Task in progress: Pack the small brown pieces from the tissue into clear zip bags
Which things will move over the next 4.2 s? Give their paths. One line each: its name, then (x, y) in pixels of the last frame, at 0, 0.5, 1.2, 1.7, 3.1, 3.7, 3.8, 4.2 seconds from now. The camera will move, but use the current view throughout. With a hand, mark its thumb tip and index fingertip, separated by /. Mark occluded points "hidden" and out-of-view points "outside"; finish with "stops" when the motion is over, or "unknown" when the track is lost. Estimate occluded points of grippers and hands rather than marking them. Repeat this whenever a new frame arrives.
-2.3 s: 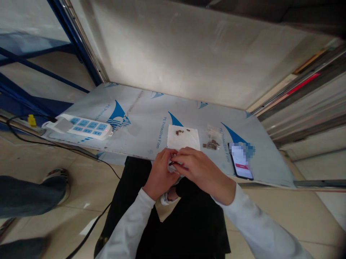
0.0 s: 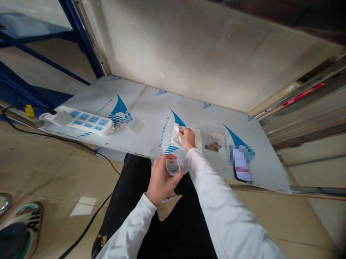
small brown piece: (180, 133) (183, 134) (175, 172) hidden hidden hidden hidden hidden
right hand: (179, 133)/(178, 133) (182, 135)/(183, 135) (179, 175)/(176, 173) (191, 141)/(186, 137) (186, 134)/(184, 135) (189, 136)/(187, 135) (189, 137)/(187, 136) (191, 136)/(190, 136)

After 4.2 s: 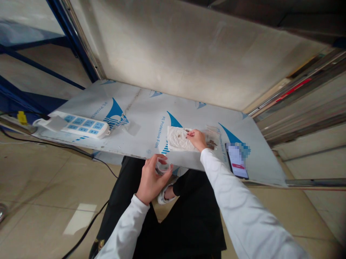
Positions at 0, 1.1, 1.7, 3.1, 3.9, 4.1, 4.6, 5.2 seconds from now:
clear zip bag: (162, 167) (160, 167) (159, 166) (180, 175) (179, 163) (177, 162) stops
left hand: (170, 167)/(166, 161) (167, 166)/(164, 160) (168, 165)/(164, 159) (182, 160)/(183, 164) (179, 168)/(178, 168) (178, 164)/(176, 165) (181, 164)/(174, 162) (179, 165)/(173, 162)
right hand: (187, 136)/(187, 136) (179, 136)/(178, 136) (180, 135)/(179, 134) (187, 165)/(185, 165) (198, 153)/(189, 155) (194, 161)/(186, 159) (183, 167)/(179, 165) (185, 171)/(182, 165)

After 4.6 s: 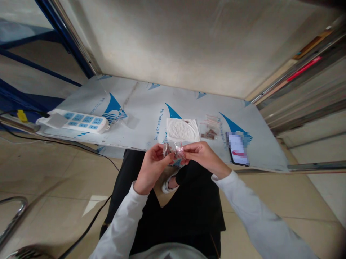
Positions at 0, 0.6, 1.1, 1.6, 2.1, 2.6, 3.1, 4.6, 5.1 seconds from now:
clear zip bag: (174, 152) (174, 151) (175, 153) (173, 149) (169, 140) (178, 150) (176, 154) (180, 157) (175, 152)
left hand: (178, 153)/(171, 151) (176, 154)/(171, 151) (178, 155)/(172, 154) (171, 149)/(171, 151) (165, 146)/(165, 147) (170, 150)/(169, 149) (172, 151)/(170, 155) (177, 157)/(173, 158) (174, 153)/(171, 153)
right hand: (181, 155)/(177, 154) (183, 160)/(180, 154) (181, 158)/(176, 152) (180, 150)/(177, 147) (186, 131)/(187, 130) (189, 148)/(195, 148) (185, 154)/(180, 156) (184, 160)/(180, 156) (189, 154)/(185, 153)

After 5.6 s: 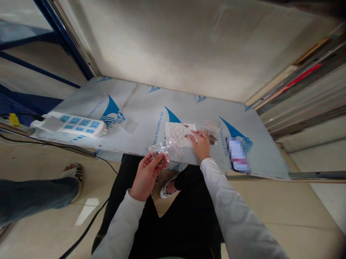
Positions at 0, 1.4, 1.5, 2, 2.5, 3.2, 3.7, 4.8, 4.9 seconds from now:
clear zip bag: (165, 151) (179, 179) (180, 178) (179, 179) (178, 176) (176, 175) (177, 178) (200, 164) (212, 142)
left hand: (164, 155)/(161, 156) (174, 173)/(173, 173) (176, 175)/(175, 170) (180, 174)/(179, 174) (181, 175)/(180, 174) (172, 169)/(171, 169) (178, 173)/(177, 174) (163, 158)/(171, 163) (158, 156)/(165, 159)
right hand: (189, 135)/(189, 133) (189, 170)/(187, 176) (189, 172)/(187, 176) (186, 180)/(184, 180) (186, 177)/(186, 178) (184, 174)/(183, 170) (184, 177)/(182, 178) (207, 151)/(202, 148) (216, 135)/(215, 132)

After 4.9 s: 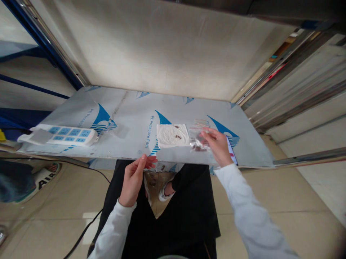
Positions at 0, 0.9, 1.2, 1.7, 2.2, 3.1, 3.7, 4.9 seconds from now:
clear zip bag: (118, 130) (120, 131) (154, 160) (151, 171) (155, 173) (151, 176) (145, 174) (132, 173)
left hand: (147, 156)/(156, 159) (128, 137)/(126, 134) (146, 169)/(150, 160) (152, 165)/(156, 167) (154, 178)/(156, 179) (162, 178)/(157, 170) (158, 175)/(153, 168) (146, 173)/(142, 166)
right hand: (201, 132)/(201, 130) (185, 183)/(184, 176) (161, 155)/(158, 157) (164, 171)/(156, 163) (165, 171)/(162, 177) (180, 137)/(180, 138) (177, 128)/(176, 127) (186, 117)/(188, 115)

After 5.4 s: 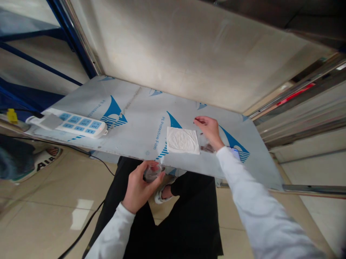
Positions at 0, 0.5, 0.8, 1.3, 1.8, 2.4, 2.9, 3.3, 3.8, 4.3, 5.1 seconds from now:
clear zip bag: (152, 173) (174, 175) (177, 175) (164, 175) (165, 174) (176, 188) (184, 188) (183, 197) (179, 192) (177, 191) (174, 196)
left hand: (163, 174)/(158, 167) (182, 178)/(181, 168) (186, 178)/(181, 168) (175, 177)/(167, 167) (176, 177)/(167, 166) (187, 198)/(180, 177) (177, 185)/(177, 186) (175, 188)/(175, 185) (173, 186)/(171, 186) (171, 186)/(169, 186) (177, 191)/(174, 189)
right hand: (194, 123)/(194, 121) (179, 176)/(173, 174) (188, 166)/(183, 163) (202, 134)/(201, 133) (198, 130)/(197, 129) (179, 200)/(179, 195) (195, 188)/(193, 180) (191, 193)/(188, 185) (192, 188)/(187, 183) (190, 190)/(187, 183) (187, 194)/(185, 193)

